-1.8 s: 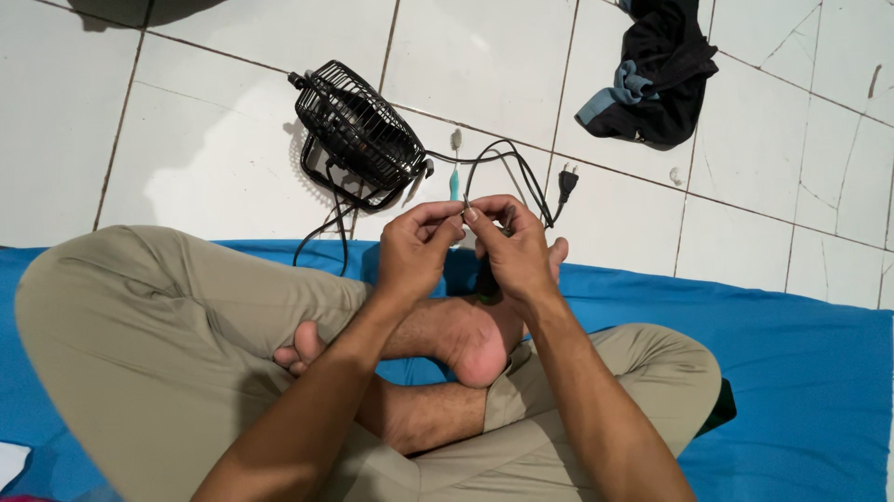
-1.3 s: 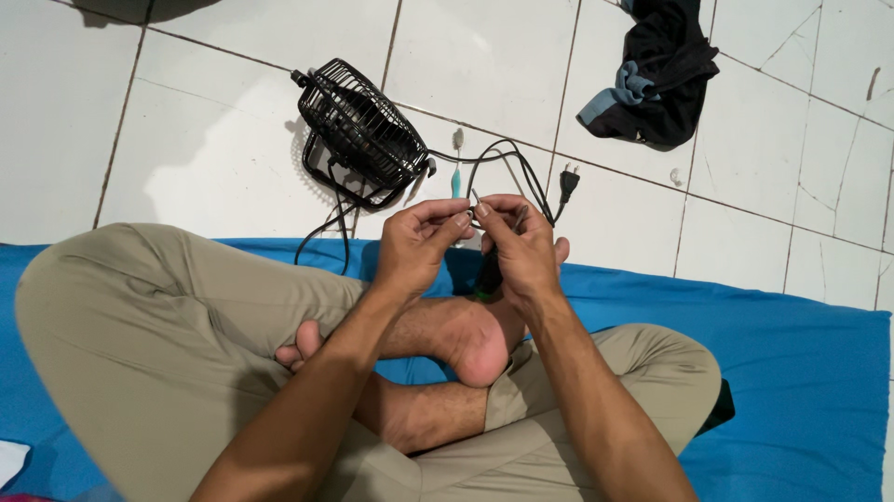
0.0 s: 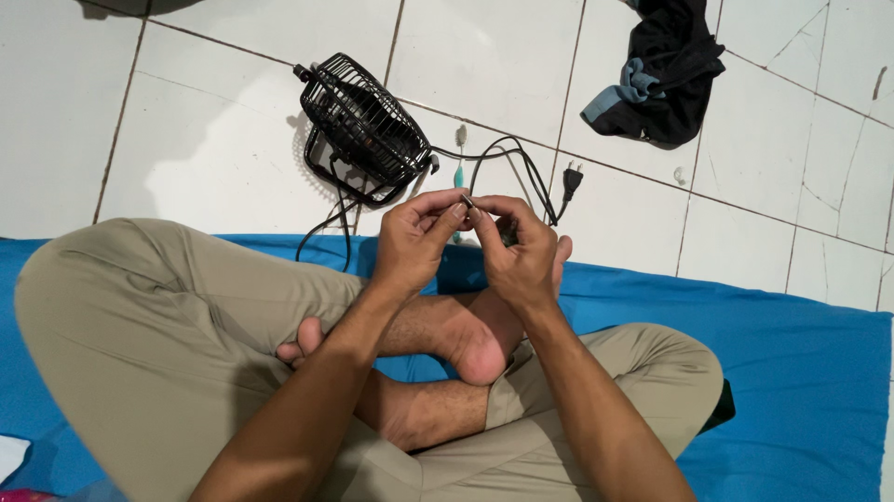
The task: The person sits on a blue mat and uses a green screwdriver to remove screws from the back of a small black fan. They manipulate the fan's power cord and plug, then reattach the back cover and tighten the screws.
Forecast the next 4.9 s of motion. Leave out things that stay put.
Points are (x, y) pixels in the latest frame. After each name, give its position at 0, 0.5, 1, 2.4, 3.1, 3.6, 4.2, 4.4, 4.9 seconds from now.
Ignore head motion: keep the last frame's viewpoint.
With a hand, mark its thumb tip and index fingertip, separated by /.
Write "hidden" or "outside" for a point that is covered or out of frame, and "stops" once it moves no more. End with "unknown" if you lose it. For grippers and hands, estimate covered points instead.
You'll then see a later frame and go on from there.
left hand: (460, 209)/(465, 194) (462, 211)/(465, 195) (454, 210)/(463, 196) (458, 215)/(464, 203) (458, 222)/(459, 207) (458, 222)/(457, 214) (463, 220)/(455, 188) (465, 219)/(467, 199) (422, 199)/(419, 188)

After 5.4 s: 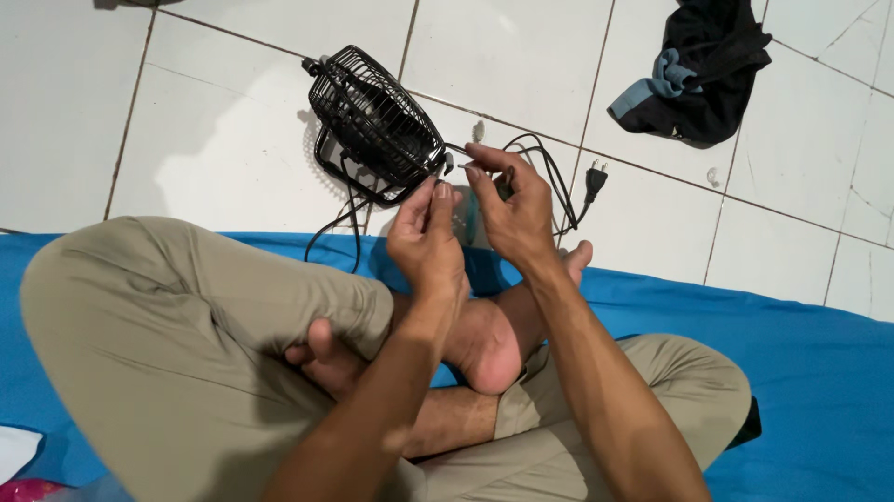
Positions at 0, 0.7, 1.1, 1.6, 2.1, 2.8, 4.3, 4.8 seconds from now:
small black fan: (374, 123) (376, 118) (370, 116) (370, 121) (384, 107) (377, 108) stops
green and black screwdriver: (504, 187) (485, 178) (481, 185) (487, 188) (488, 191) (486, 193) (478, 181) (480, 180)
small metal screw: (462, 166) (450, 167) stops
left hand: (444, 189)/(435, 176) (433, 186)/(424, 176) (430, 185)/(420, 177) (402, 200)/(395, 190) (416, 181)/(413, 169) (430, 181)/(426, 168) (432, 175)/(427, 162) (430, 171)/(429, 162)
right hand: (473, 172)/(472, 149) (459, 166)/(453, 155) (455, 172)/(447, 160) (459, 173)/(452, 162) (461, 175)/(455, 165) (456, 177)/(451, 165) (459, 172)/(448, 151) (452, 175)/(445, 153)

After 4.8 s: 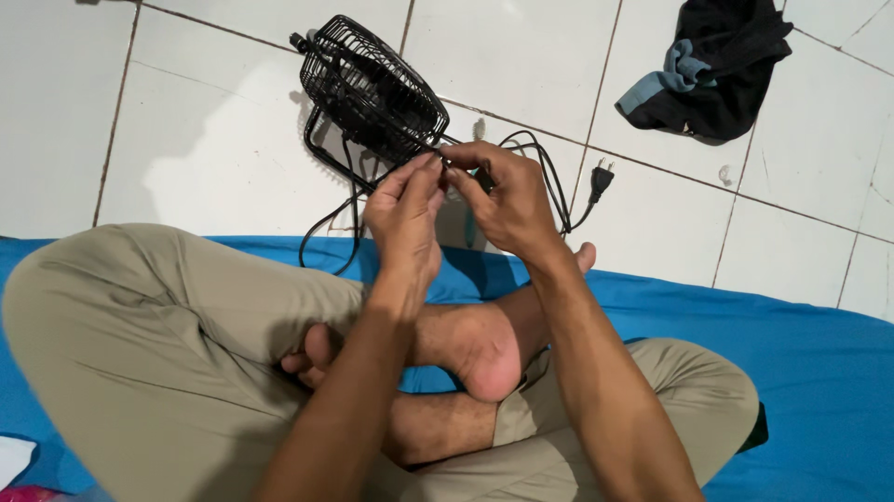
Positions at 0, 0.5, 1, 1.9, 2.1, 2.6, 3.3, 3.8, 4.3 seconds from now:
small black fan: (372, 98) (374, 101) (376, 98) (383, 93) (382, 93) (384, 98) (390, 99) (388, 94) (392, 84)
green and black screwdriver: (483, 179) (492, 178) (484, 177) (493, 197) (492, 196) (490, 200) (494, 185) stops
left hand: (431, 166)/(430, 157) (428, 170)/(424, 165) (433, 173)/(428, 165) (439, 164)/(438, 163) (437, 162)/(438, 159) (437, 164)/(434, 164) (390, 126)/(418, 122) (364, 95)/(423, 103) (357, 78)/(428, 88)
right hand: (454, 172)/(447, 149) (457, 169)/(449, 155) (457, 173)/(453, 153) (459, 169)/(457, 147) (458, 165)/(456, 150) (462, 167)/(462, 147) stops

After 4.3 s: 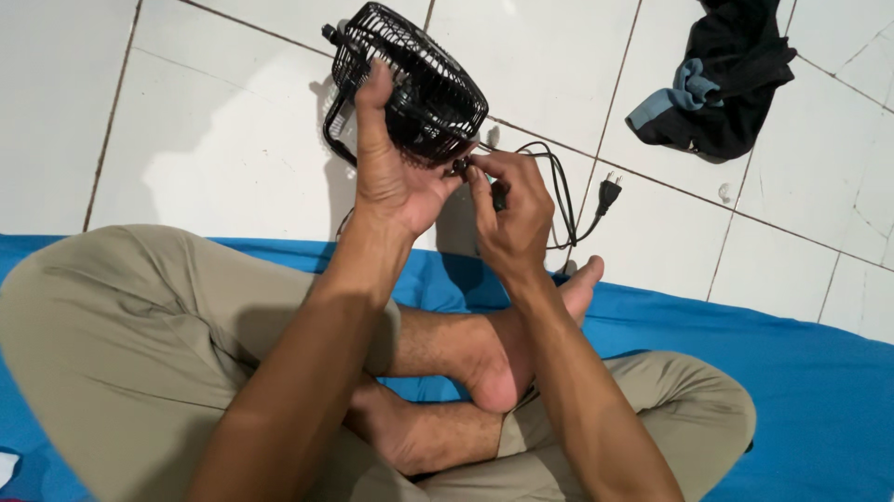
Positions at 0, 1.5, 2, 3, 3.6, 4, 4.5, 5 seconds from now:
green and black screwdriver: (500, 195) (497, 186) (502, 182) (505, 180) (505, 175) (516, 176) stops
small metal screw: (468, 165) (476, 150) (483, 146) (487, 140) stops
left hand: (376, 78)/(445, 90) (402, 76)/(451, 84) (400, 73)/(451, 80) (374, 56)/(448, 72) (375, 62)/(448, 72) (367, 66)/(424, 61) (371, 53)/(454, 66) (369, 56)/(446, 63)
right hand: (474, 170)/(479, 161) (468, 156)/(488, 143) (482, 149)/(494, 144) (484, 151)/(496, 137) (482, 148)/(495, 129) (484, 148)/(494, 126) stops

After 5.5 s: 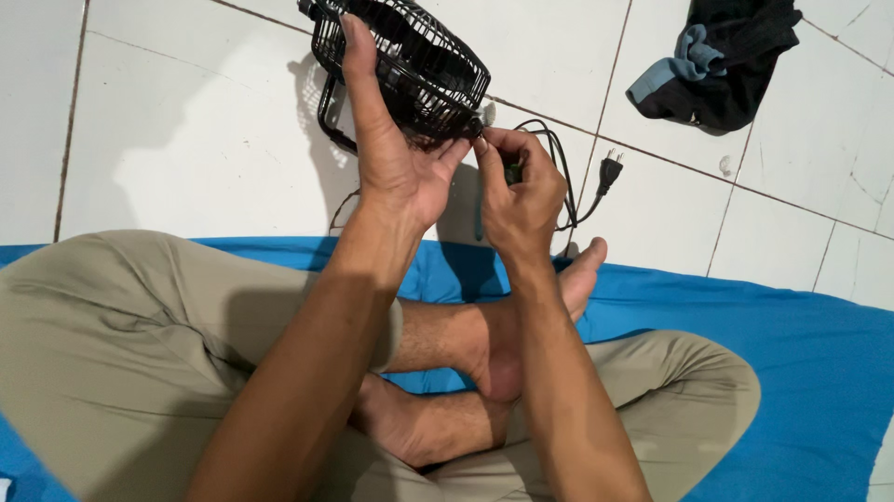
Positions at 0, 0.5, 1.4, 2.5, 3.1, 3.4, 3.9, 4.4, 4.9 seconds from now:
small black fan: (401, 70) (398, 69) (395, 74) (392, 82) (393, 85) (391, 82) (396, 86) (406, 89) (409, 89)
green and black screwdriver: (513, 173) (502, 171) (508, 166) hidden (513, 165) (512, 159) (521, 172) (521, 190) (512, 203)
left hand: (350, 52)/(420, 49) (343, 58)/(412, 51) (336, 56)/(412, 49) (346, 68)/(408, 59) (342, 70)/(422, 56) (342, 70)/(416, 55) (349, 62)/(415, 58) (357, 81)/(423, 69) (357, 86)/(434, 69)

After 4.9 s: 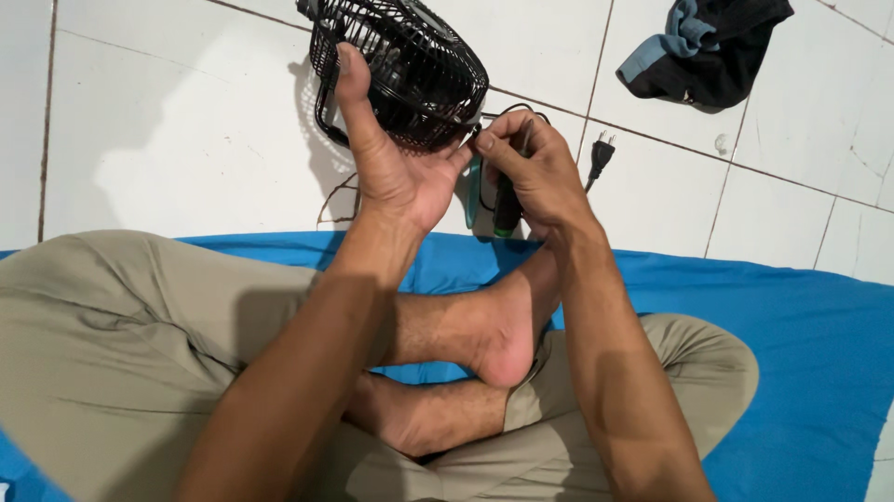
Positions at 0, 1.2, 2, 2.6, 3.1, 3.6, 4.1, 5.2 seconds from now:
green and black screwdriver: (510, 190) (520, 192) (526, 181) (526, 169) (528, 167) (527, 167) (525, 169) (520, 167)
left hand: (345, 72)/(426, 53) (337, 60)/(422, 49) (346, 73)/(426, 57) (346, 75)/(418, 60) (342, 72)/(412, 55) (344, 71)/(421, 57) (347, 65)/(411, 59) (354, 68)/(375, 45)
right hand: (477, 134)/(487, 138) (514, 187)/(513, 163) (515, 201)/(528, 157) (523, 191)/(527, 146) (525, 178)/(539, 153) (537, 176)/(535, 156) (530, 180)/(539, 154) (537, 163)/(527, 174)

